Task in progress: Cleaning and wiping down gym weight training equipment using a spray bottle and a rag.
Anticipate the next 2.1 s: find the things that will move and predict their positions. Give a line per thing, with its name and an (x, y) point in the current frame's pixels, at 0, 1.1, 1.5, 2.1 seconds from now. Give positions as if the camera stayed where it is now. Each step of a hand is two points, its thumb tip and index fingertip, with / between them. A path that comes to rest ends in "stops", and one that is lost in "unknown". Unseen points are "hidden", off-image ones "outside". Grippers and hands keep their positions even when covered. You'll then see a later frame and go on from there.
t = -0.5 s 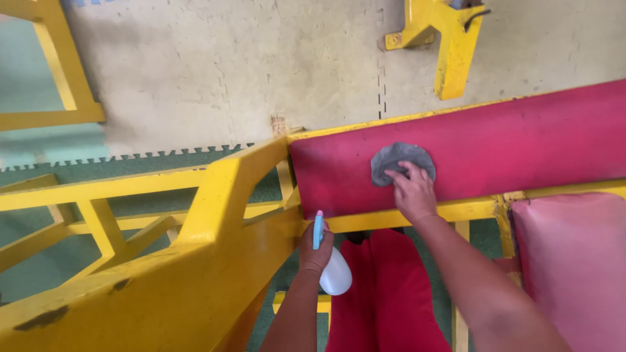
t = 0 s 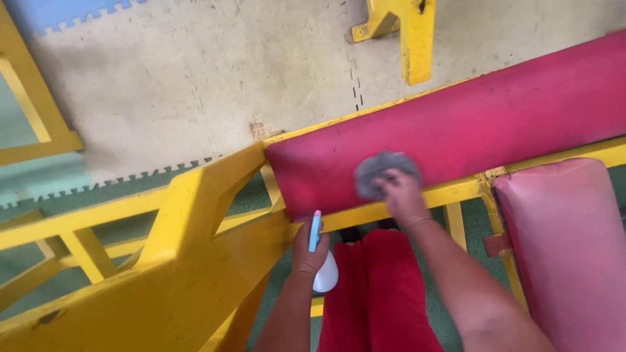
gray cleaning rag: (386, 174) (305, 154) (429, 108) (347, 139)
white spray bottle with blue trigger head: (322, 257) (317, 237) (325, 228) (322, 243)
left hand: (324, 234)/(321, 226) (312, 207)/(307, 203) (322, 197)/(318, 194) (322, 216)/(319, 215)
right hand: (391, 193)/(378, 182) (310, 178)/(294, 162) (412, 120)/(410, 105) (357, 163)/(341, 154)

